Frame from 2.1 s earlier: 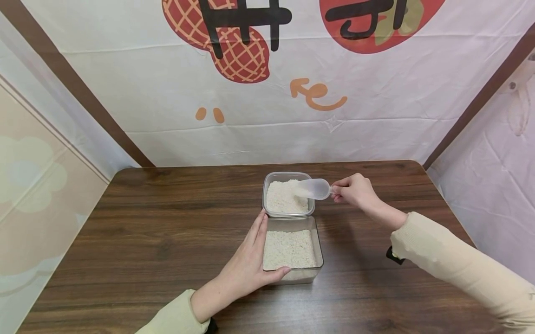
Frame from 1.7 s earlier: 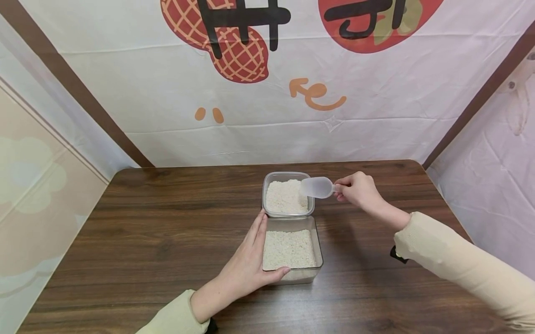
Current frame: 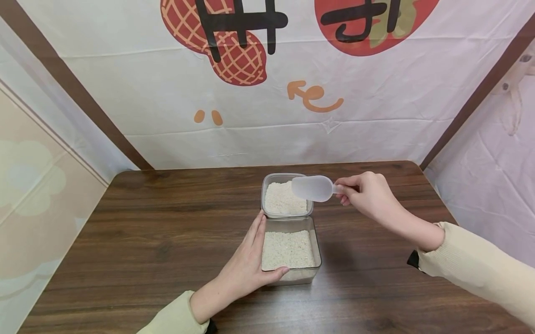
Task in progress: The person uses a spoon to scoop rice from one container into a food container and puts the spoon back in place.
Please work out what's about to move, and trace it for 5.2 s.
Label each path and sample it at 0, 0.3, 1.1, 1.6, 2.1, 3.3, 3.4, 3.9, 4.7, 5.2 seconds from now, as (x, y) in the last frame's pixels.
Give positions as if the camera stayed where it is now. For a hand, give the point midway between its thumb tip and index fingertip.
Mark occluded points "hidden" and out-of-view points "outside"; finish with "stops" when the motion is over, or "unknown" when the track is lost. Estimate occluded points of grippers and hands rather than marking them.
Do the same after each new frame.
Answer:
translucent plastic scoop: (316, 188) (316, 191) (315, 205) (309, 218) (304, 227) (297, 231) (295, 233) (291, 238) (287, 253) (286, 254)
right hand: (325, 187) (326, 190) (328, 203) (321, 212) (315, 220) (312, 225) (311, 225) (303, 227) (291, 249) (286, 246)

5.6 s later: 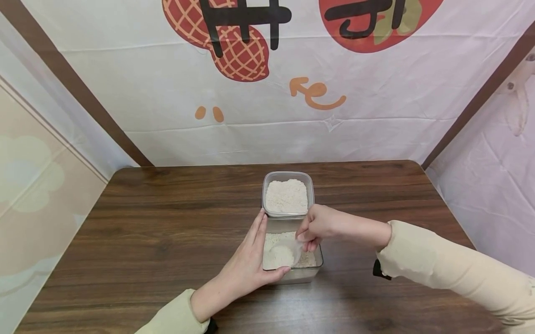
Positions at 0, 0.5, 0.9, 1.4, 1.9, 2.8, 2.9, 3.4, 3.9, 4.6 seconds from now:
translucent plastic scoop: (286, 251) (289, 250) (292, 248) (295, 244) (299, 239) (306, 216) (307, 212) (310, 196) (314, 188) (321, 186)
right hand: (288, 241) (296, 237) (301, 235) (306, 232) (313, 230) (322, 212) (324, 210) (326, 198) (329, 190) (332, 188)

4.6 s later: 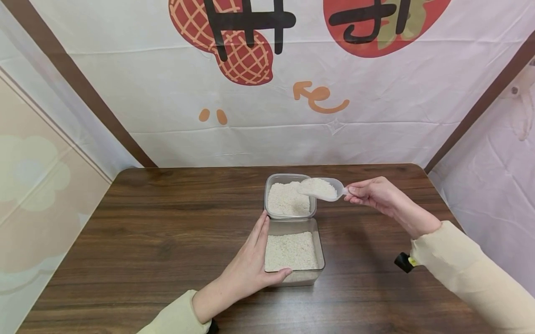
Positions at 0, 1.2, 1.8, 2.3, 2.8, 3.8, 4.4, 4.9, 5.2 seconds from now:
translucent plastic scoop: (324, 189) (327, 191) (324, 189) (323, 184) (324, 180) (320, 182) (318, 198) (315, 218) (311, 227)
right hand: (335, 191) (337, 190) (333, 188) (329, 185) (329, 180) (330, 181) (330, 195) (327, 211) (320, 217)

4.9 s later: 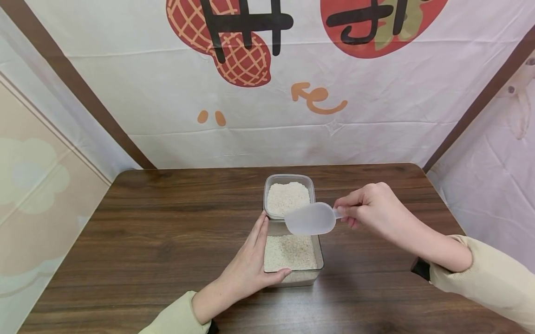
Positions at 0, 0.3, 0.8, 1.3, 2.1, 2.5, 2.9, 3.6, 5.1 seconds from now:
translucent plastic scoop: (314, 219) (310, 228) (306, 237) (304, 240) (301, 245) (299, 249) (297, 253) (291, 257) (288, 255)
right hand: (325, 212) (319, 218) (317, 227) (320, 226) (311, 232) (308, 234) (308, 241) (301, 253) (288, 247)

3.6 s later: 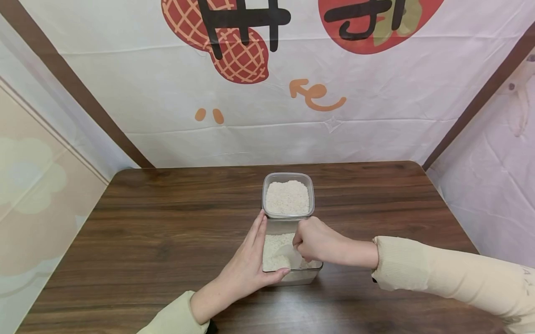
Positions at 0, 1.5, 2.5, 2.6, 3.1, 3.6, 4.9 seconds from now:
translucent plastic scoop: (289, 255) (287, 253) (291, 248) (292, 247) (294, 241) (296, 238) (301, 219)
right hand: (299, 251) (286, 246) (301, 237) (301, 236) (306, 233) (310, 231) (316, 217)

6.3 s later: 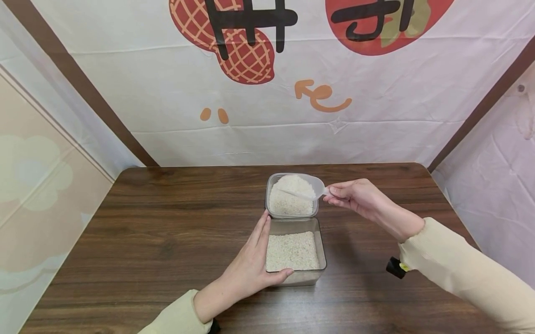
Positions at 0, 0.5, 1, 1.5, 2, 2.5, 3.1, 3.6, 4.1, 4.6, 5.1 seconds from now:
translucent plastic scoop: (303, 187) (301, 187) (304, 188) (309, 195) (313, 195) (318, 191) (323, 181) (324, 175) (324, 176) (322, 187) (319, 202)
right hand: (318, 189) (316, 188) (316, 190) (318, 193) (320, 193) (323, 189) (328, 181) (332, 175) (334, 178) (335, 187) (334, 200)

